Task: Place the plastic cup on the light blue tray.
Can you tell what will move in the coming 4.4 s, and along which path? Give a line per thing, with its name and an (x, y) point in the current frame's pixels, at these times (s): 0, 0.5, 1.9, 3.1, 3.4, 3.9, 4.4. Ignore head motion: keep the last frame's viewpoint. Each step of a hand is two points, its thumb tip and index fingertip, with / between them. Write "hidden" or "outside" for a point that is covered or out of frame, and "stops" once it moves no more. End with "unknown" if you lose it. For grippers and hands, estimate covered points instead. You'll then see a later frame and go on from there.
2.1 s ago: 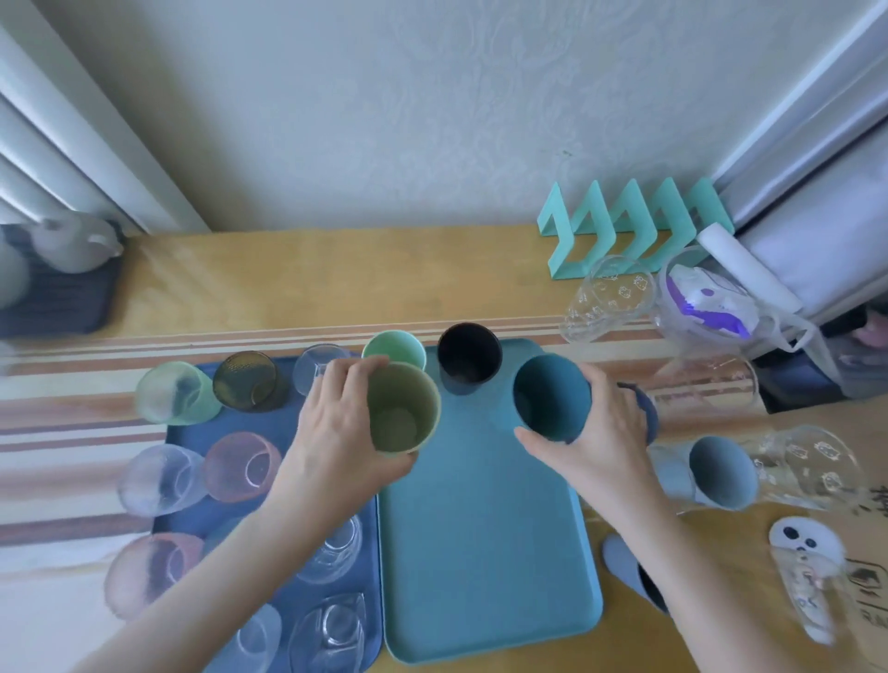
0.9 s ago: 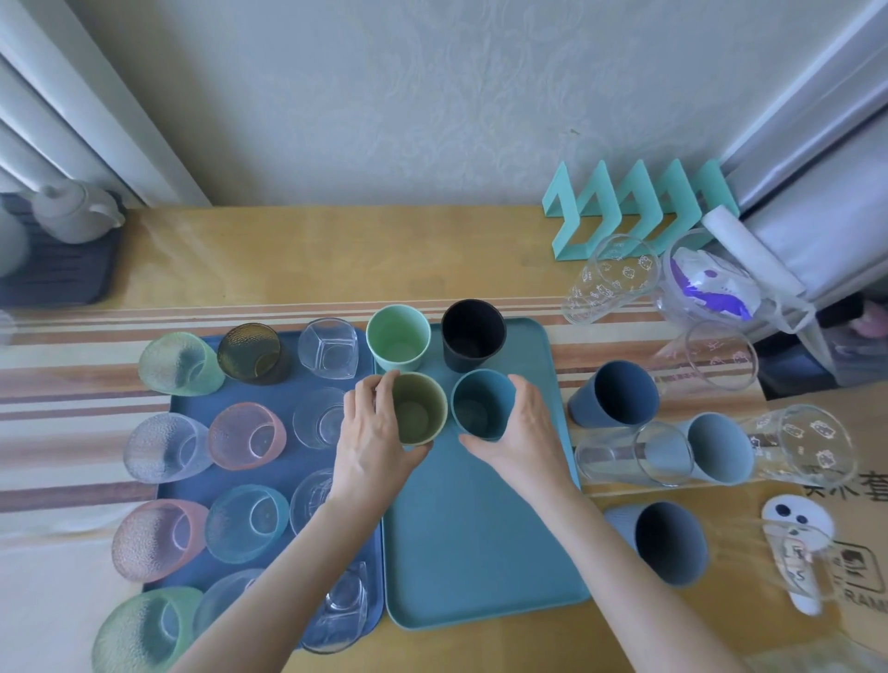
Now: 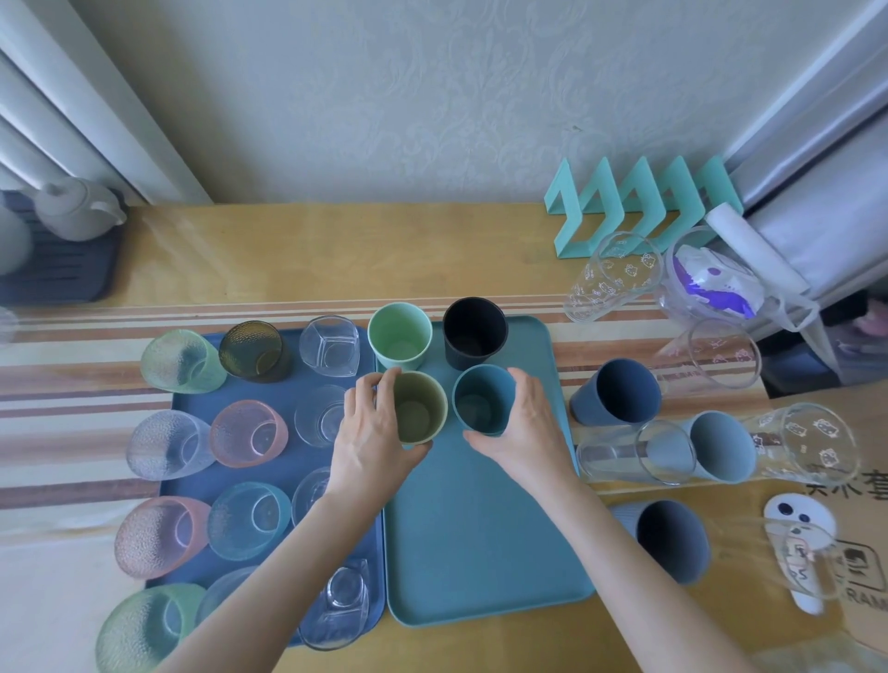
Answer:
dark navy plastic cup: (619, 394) (619, 394) (496, 497) (421, 493) (424, 494) (426, 496) (444, 506)
purple-grey plastic cup: (663, 538) (663, 538) (647, 578) (496, 489) (495, 489) (496, 486) (513, 484)
left hand: (429, 442)/(396, 371) (494, 414)/(484, 342) (476, 551)/(506, 437) (439, 526)/(402, 446) (444, 528)/(405, 446) (443, 531)/(408, 447) (471, 543)/(408, 447)
right hand: (465, 429)/(507, 367) (608, 442)/(655, 382) (597, 609)/(662, 523) (468, 515)/(518, 440) (468, 517)/(516, 442) (469, 515)/(516, 440) (503, 512)/(558, 446)

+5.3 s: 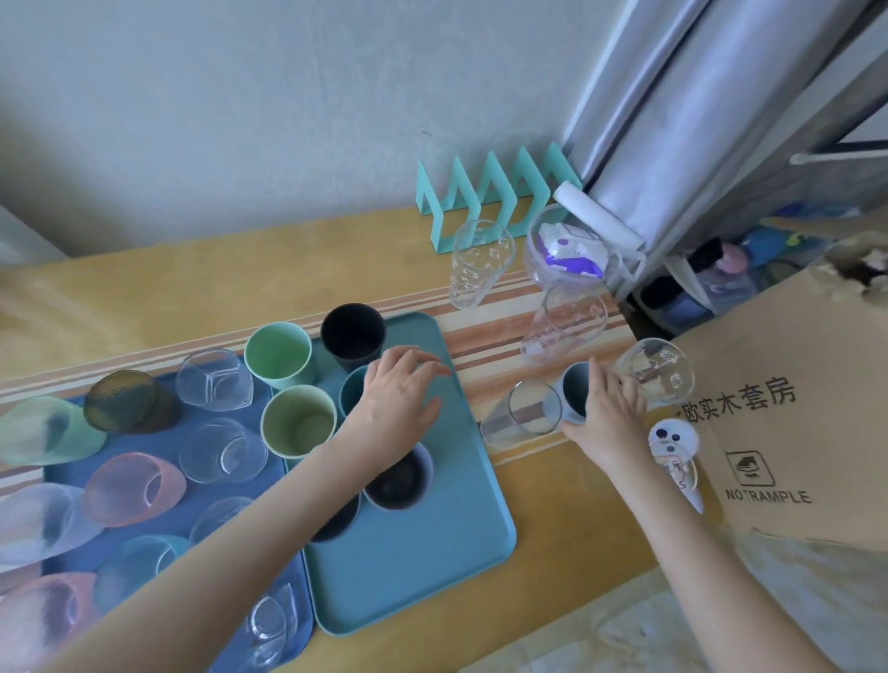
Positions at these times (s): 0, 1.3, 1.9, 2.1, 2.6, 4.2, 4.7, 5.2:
dark navy plastic cup: (337, 519) (337, 519) (337, 519) (337, 519) (337, 519) (337, 519) (337, 519) (313, 504)
light blue plastic cup: (579, 390) (332, 618) (322, 612) (325, 607) (322, 604) (344, 586) stops
slim clear glass: (522, 413) (513, 487) (459, 527) (454, 528) (446, 531) hidden (436, 569) (436, 569)
left hand: (436, 400)/(443, 378) (495, 506)/(543, 449) (432, 529)/(487, 497) (424, 525)/(483, 498) (451, 556)/(489, 485) (309, 582)/(307, 596) (270, 567)/(267, 508) (296, 504)/(282, 493)
right hand: (559, 416)/(595, 354) outside/(339, 573) outside/(338, 550) outside/(347, 544) outside/(346, 545) unknown

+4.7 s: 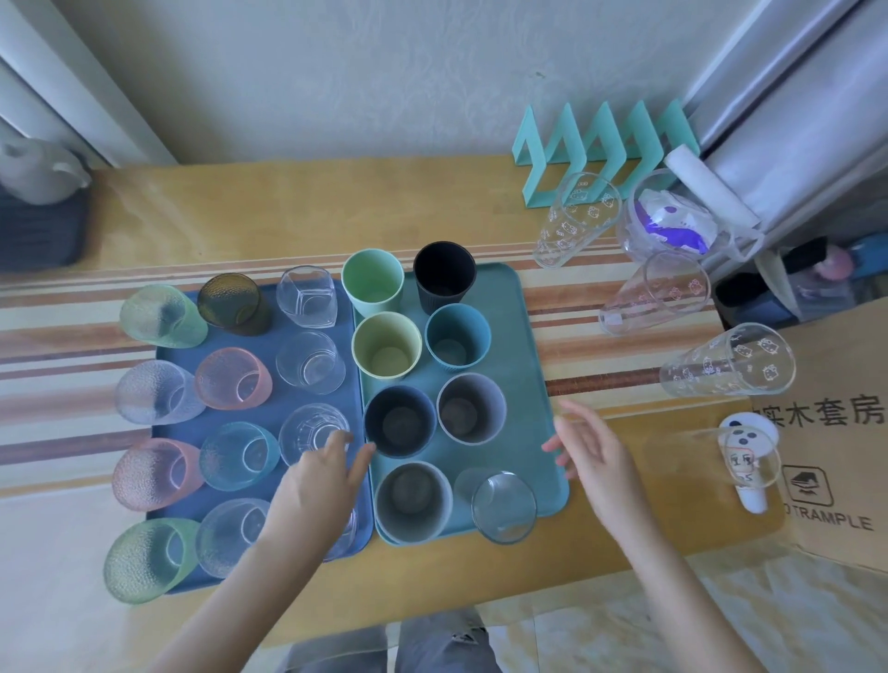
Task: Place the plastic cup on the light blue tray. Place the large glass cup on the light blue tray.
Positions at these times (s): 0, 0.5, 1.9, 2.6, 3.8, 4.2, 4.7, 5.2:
clear glass with white print: (577, 219) (577, 219) (577, 219) (577, 219) (577, 219) (577, 219) (584, 221) (558, 226)
pink-tinted clear glass: (658, 291) (658, 291) (658, 291) (658, 291) (658, 291) (658, 291) (653, 290) (577, 304)
left hand: (349, 470)/(349, 420) (377, 420)/(362, 409) (375, 406)/(365, 398) (360, 372)/(353, 360) (470, 235)/(478, 193) (576, 239)/(600, 150) (591, 243)/(606, 167) (548, 252)/(598, 178)
right hand: (559, 422)/(553, 400) (496, 392)/(496, 383) (550, 447)/(532, 424) (480, 535)/(492, 474) (648, 278)/(642, 264) (677, 315)/(750, 261) (631, 303)/(687, 250) (556, 333)/(604, 263)

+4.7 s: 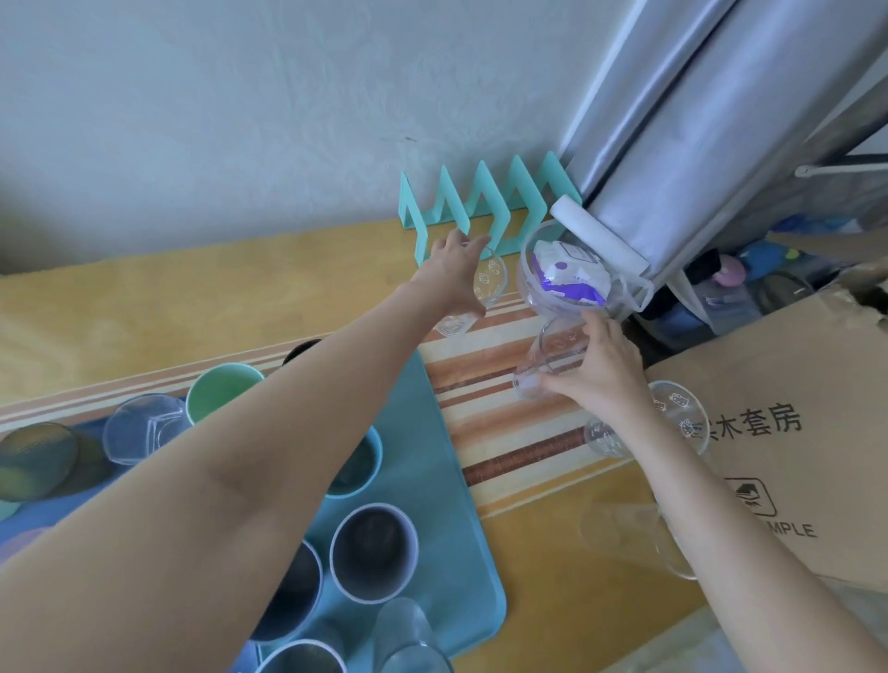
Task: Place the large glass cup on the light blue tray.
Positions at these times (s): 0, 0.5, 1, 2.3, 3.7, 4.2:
clear glass with white print: (475, 290) (438, 310) (421, 352) (401, 348) stops
pink-tinted clear glass: (555, 358) (468, 401) (432, 423) (421, 426) stops
left hand: (483, 316)/(485, 233) (429, 343)/(470, 255) (413, 389)/(451, 306) (380, 311)/(401, 306) (544, 373)/(573, 343) (632, 440)/(679, 357)
right hand: (535, 375)/(582, 310) (450, 439)/(491, 350) (407, 463)/(446, 373) (403, 465)/(442, 378) (670, 474)/(730, 428) (651, 501)/(705, 446)

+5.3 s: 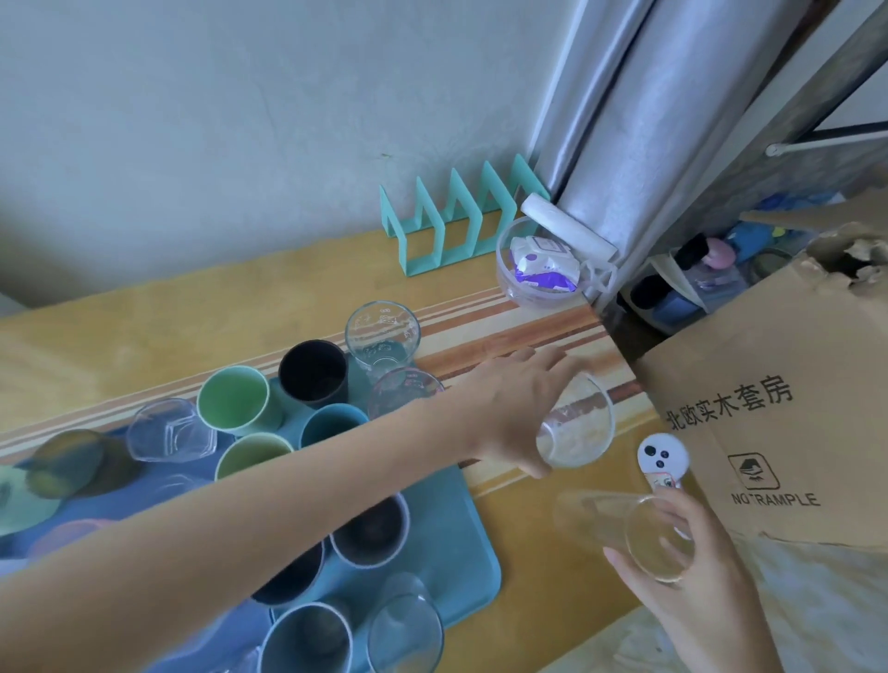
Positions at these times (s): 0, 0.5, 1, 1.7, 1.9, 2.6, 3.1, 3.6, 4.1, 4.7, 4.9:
pink-tinted clear glass: (404, 391) (404, 391) (404, 391) (404, 391) (404, 391) (404, 391) (404, 391) (404, 413) (400, 412) (390, 422) (390, 422)
large flower-patterned glass: (569, 420) (475, 470) (468, 493) (458, 506) (457, 507) (446, 498) stops
tall plain clear glass: (633, 529) (524, 603) (493, 597) (479, 594) stops
left hand: (552, 463)/(589, 357) (460, 507)/(500, 412) (449, 526)/(493, 434) (434, 540)/(490, 445) (451, 553)/(499, 443) (292, 546)/(307, 530) (261, 555)/(273, 538) (215, 478)/(216, 456) (219, 479)/(217, 469) (218, 476)/(222, 481) (199, 461)/(196, 458)
right hand: (603, 563)/(641, 493) (492, 650)/(516, 547) (458, 661)/(479, 552) outside/(465, 564) (429, 669)/(473, 544) (476, 468)/(464, 456) (473, 459)/(471, 457) (436, 395)/(432, 380) (440, 387)/(433, 370) (431, 342)/(436, 332) (407, 327)/(411, 312)

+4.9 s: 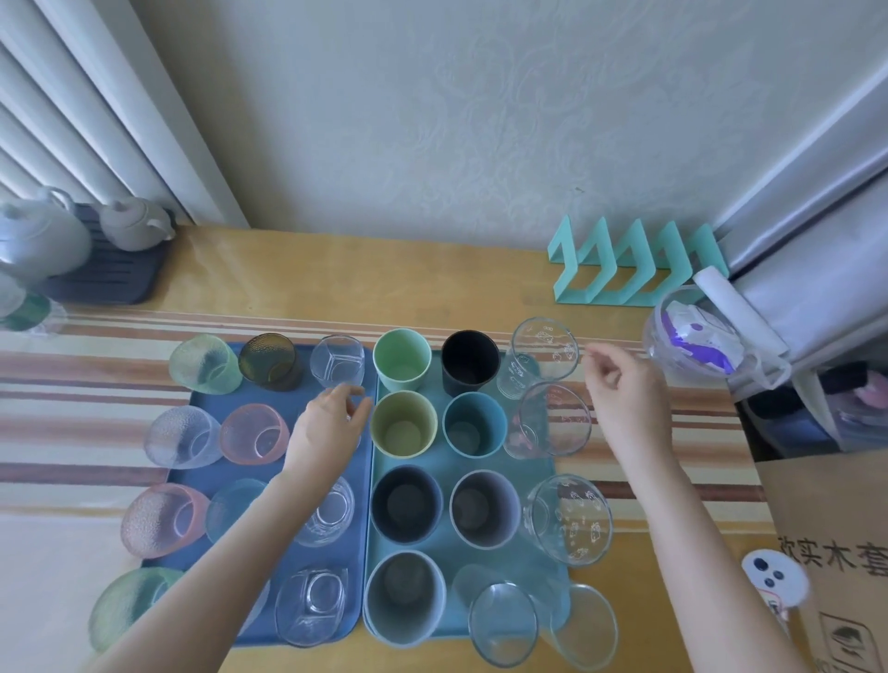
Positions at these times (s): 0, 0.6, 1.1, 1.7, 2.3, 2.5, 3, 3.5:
light blue plastic cup: (405, 598) (405, 598) (405, 598) (405, 598) (405, 598) (405, 598) (411, 578) (412, 587)
left hand: (368, 396)/(361, 393) (419, 370)/(403, 313) (401, 337)/(385, 297) (186, 289)/(206, 258) (289, 444)/(309, 434) (349, 542)/(365, 534) outside outside
right hand: (590, 353)/(590, 340) (447, 382)/(460, 327) (440, 360)/(461, 302) (373, 135)/(344, 108) (459, 297)/(435, 280) (507, 355)/(483, 336) outside/(518, 572) outside/(515, 622)

